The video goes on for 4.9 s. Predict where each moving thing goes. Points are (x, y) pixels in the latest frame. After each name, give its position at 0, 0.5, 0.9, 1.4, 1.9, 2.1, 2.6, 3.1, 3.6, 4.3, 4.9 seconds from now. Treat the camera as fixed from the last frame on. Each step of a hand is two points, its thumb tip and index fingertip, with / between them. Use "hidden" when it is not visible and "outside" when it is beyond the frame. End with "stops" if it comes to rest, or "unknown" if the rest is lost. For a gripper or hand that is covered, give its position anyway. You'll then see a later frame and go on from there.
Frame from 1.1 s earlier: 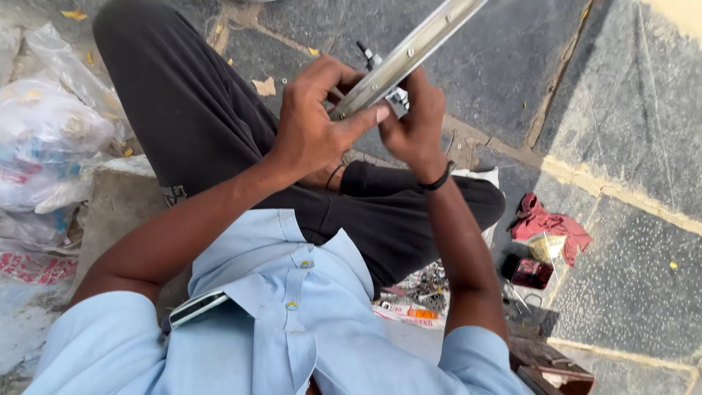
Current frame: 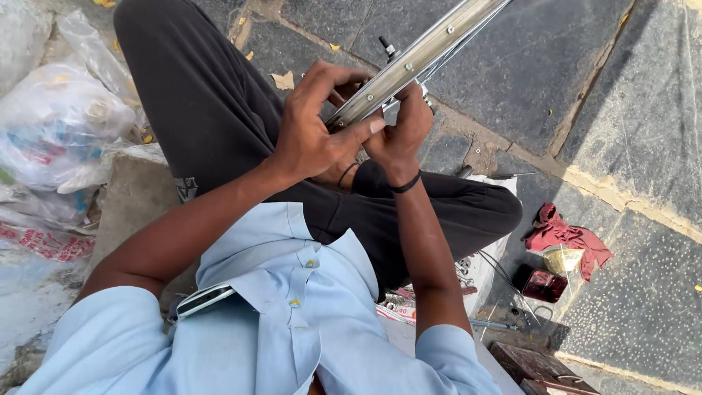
silver spoked bicycle wheel: (404, 70) (391, 43) (398, 70) (409, 74) (414, 92) (418, 85) (441, 88) (444, 86) (445, 85) (433, 82) (445, 90)
left hand: (376, 119)/(361, 79) (396, 85)/(380, 35) (383, 120)/(369, 88) (401, 113)/(391, 85) (391, 145)/(390, 119) (403, 134)/(391, 97) (424, 127)/(428, 94) (425, 115)/(421, 80) (428, 121)/(418, 85) (425, 130)/(414, 85) (431, 136)/(435, 94)
right hand: (368, 108)/(380, 81) (388, 102)/(395, 90) (394, 116)/(388, 56) (380, 116)/(405, 99) (407, 122)/(426, 101) (408, 129)/(420, 86) (402, 123)/(437, 111) (401, 114)/(429, 109) (401, 106)/(423, 95) (424, 127)/(432, 86) (395, 123)/(434, 115)

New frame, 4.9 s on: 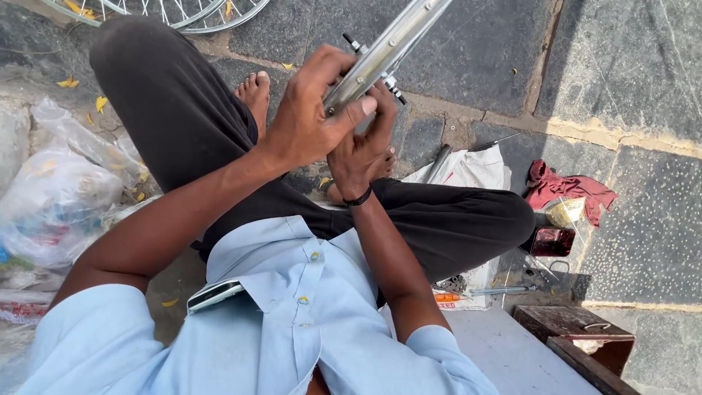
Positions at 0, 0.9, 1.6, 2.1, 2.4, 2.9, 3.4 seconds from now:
silver spoked bicycle wheel: (375, 61) (363, 65) (402, 73) (386, 75) stops
small round metal spoke key: hidden hidden (458, 83) (429, 44) (432, 47) stops
left hand: (373, 107)/(365, 66) (366, 111)/(348, 73) (386, 57)/(390, 20) (375, 37)/(338, 56) (348, 54)/(344, 66) stops
right hand: (341, 105)/(376, 88) (348, 96)/(353, 58) (471, 72)/(463, 80) (446, 46)/(433, 47) (449, 54)/(437, 51) stops

